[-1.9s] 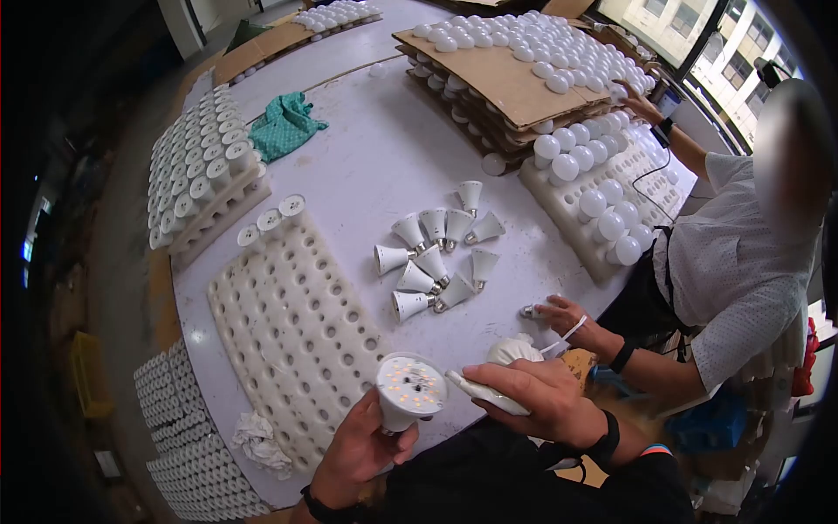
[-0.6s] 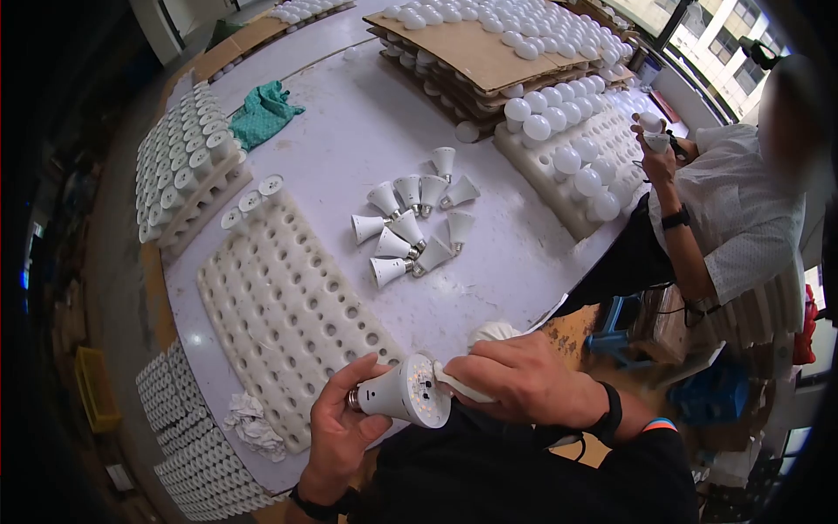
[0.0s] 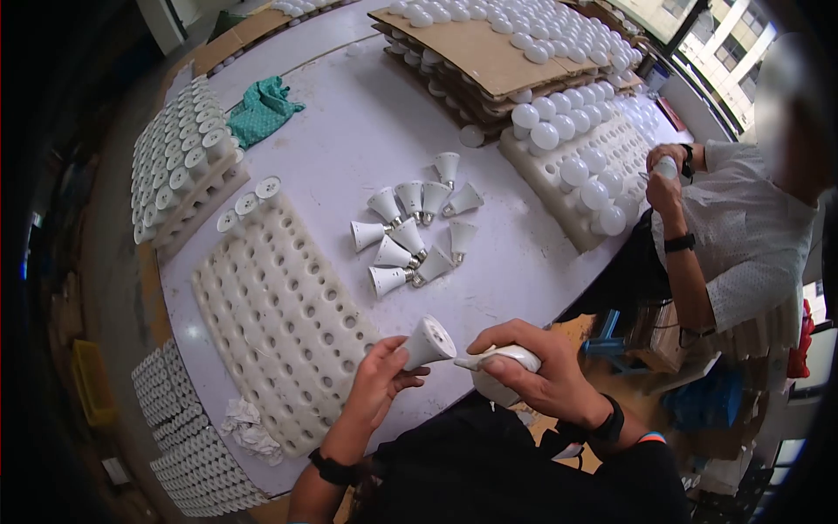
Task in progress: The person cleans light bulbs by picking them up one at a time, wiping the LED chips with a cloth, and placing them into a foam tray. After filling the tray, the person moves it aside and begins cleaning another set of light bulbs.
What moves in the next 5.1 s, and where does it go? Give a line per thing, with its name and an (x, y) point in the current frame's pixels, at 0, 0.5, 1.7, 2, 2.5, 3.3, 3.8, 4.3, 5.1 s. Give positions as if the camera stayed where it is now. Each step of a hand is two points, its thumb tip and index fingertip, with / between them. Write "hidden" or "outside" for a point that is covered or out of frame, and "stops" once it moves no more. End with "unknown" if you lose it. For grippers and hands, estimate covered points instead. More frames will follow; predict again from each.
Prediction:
white LED bulb body: (426, 343) (671, 149) (671, 149) (671, 149) (671, 149) (671, 149) (671, 149) (671, 149) hidden
white LED bulb body: (228, 223) (228, 223) (391, 392) (408, 415) (407, 417) (402, 421) (442, 302) (442, 283) (442, 283)
white LED bulb body: (246, 206) (246, 206) (246, 206) (246, 206) (246, 206) (246, 206) (246, 206) (245, 206) (387, 370)
white glue piping bag: (503, 371) (453, 308) (450, 369) (463, 389) (469, 392) (479, 405) (504, 349) (436, 276) (457, 340)
left hand: (405, 354)/(407, 340) (328, 273)/(328, 264) (339, 377)/(385, 387) (361, 392)/(404, 411) (354, 413)/(392, 400) (367, 443)/(363, 434) (426, 307)/(425, 296) (256, 215)/(246, 211) (331, 357)/(379, 360)
right hand: (480, 377)/(477, 356) (438, 304)/(442, 287) (440, 385)/(421, 352) (448, 409)/(427, 385) (456, 413)/(440, 392) (452, 428)/(462, 411) (497, 336)/(495, 323) (437, 272)/(435, 259) (447, 364)/(428, 327)

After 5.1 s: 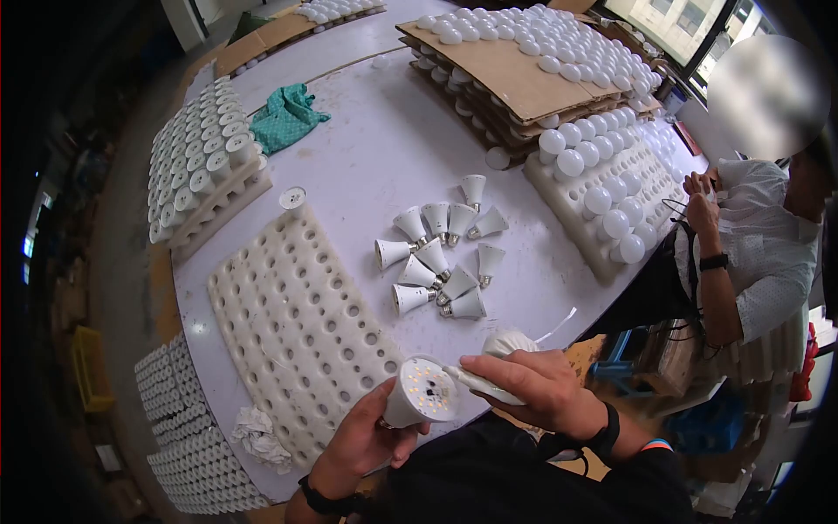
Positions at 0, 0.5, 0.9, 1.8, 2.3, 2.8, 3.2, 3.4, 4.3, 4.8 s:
white LED bulb body: (422, 394) (446, 444) (447, 443) (433, 412) (467, 302) stops
white LED bulb body: (293, 200) (293, 200) (293, 200) (293, 200) (293, 200) (293, 194) (352, 296) (424, 375) (447, 441) (450, 446)
white glue piping bag: (498, 369) (506, 408) (505, 408) (519, 424) (517, 352) (482, 295) (492, 313) (495, 354) (508, 404) (509, 415)
left hand: (366, 380)/(412, 383) (397, 416)/(438, 433) (399, 444)/(426, 419) (428, 428)/(404, 385) (426, 314)/(422, 298) (309, 201)/(301, 200) (319, 289)/(360, 301) (374, 363)/(417, 373) (392, 420)/(438, 424) (426, 468)/(402, 413)
right hand: (484, 390)/(473, 357) (493, 433)/(477, 411) (496, 433)/(486, 414) (507, 441)/(506, 427) (501, 342)/(500, 330) (466, 289)/(460, 266) (476, 320)/(472, 285) (482, 372)/(475, 334) (502, 429)/(491, 409) (492, 446)/(510, 430)

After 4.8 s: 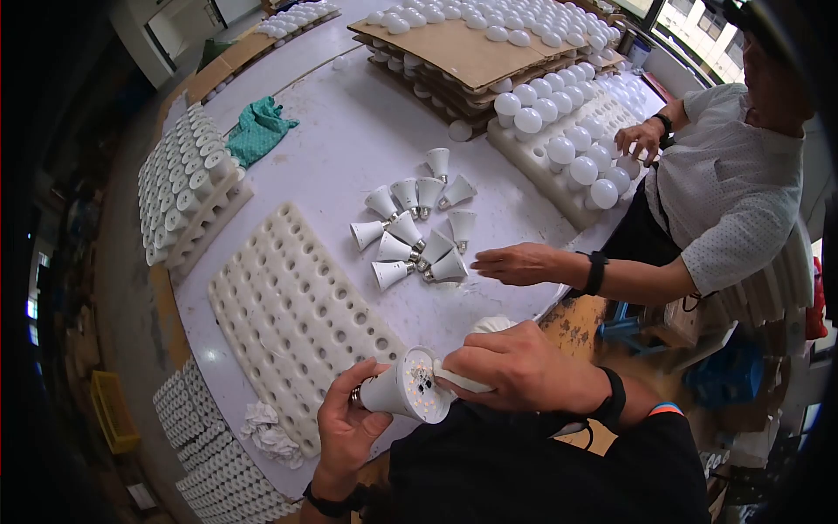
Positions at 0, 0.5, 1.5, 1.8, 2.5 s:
white LED bulb body: (406, 386) (399, 339) (474, 237) stops
white glue piping bag: (477, 359) (497, 362) (468, 308) stops
left hand: (391, 416)/(363, 361) (386, 364)/(367, 333) (337, 437)/(337, 439) (310, 425)/(320, 427) (299, 390)/(308, 387)
right hand: (453, 386)/(466, 367) (477, 368)/(475, 359) (470, 293)/(466, 283) (465, 309)/(465, 285) (382, 312)/(387, 313)

